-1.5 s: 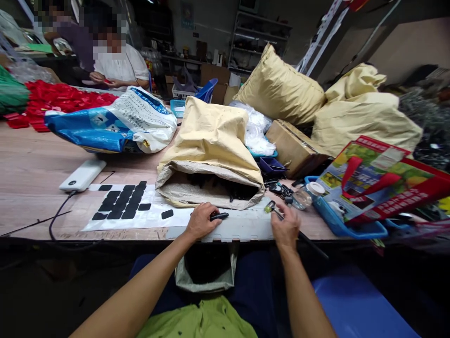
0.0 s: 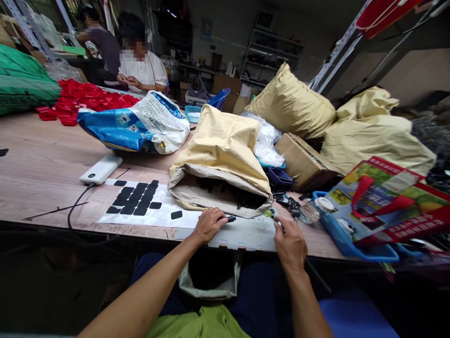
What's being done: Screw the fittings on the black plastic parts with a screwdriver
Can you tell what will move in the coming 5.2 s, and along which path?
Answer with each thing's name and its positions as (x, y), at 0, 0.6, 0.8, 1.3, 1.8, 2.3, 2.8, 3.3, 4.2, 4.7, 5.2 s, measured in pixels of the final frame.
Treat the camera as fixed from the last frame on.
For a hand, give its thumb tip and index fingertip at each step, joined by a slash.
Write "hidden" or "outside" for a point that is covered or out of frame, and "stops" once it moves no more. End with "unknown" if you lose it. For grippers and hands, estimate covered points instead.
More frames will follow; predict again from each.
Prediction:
small hammer with yellow head and black handle: (298, 249) (303, 250) (303, 250) (303, 250) (303, 250) (303, 250) (303, 250) (303, 250) (303, 250) (303, 252) (262, 259)
left hand: (227, 219)/(226, 222) (226, 216)/(224, 224) (227, 221)/(229, 218) (227, 223)/(228, 217) (227, 223)/(227, 218) (225, 226)/(225, 224) (224, 226)/(225, 221) (214, 272)/(218, 264) (223, 223)/(224, 219) (227, 227)/(226, 222) (227, 227)/(225, 222)
right hand: (277, 224)/(275, 217) (234, 222)/(230, 213) (231, 222)/(229, 216) (232, 221)/(229, 218) (231, 221)/(227, 218) (230, 223)/(227, 226) (237, 227)/(235, 214) (238, 225)/(235, 219) (241, 223)/(237, 219) (290, 235)/(292, 233) (248, 239)/(242, 226)

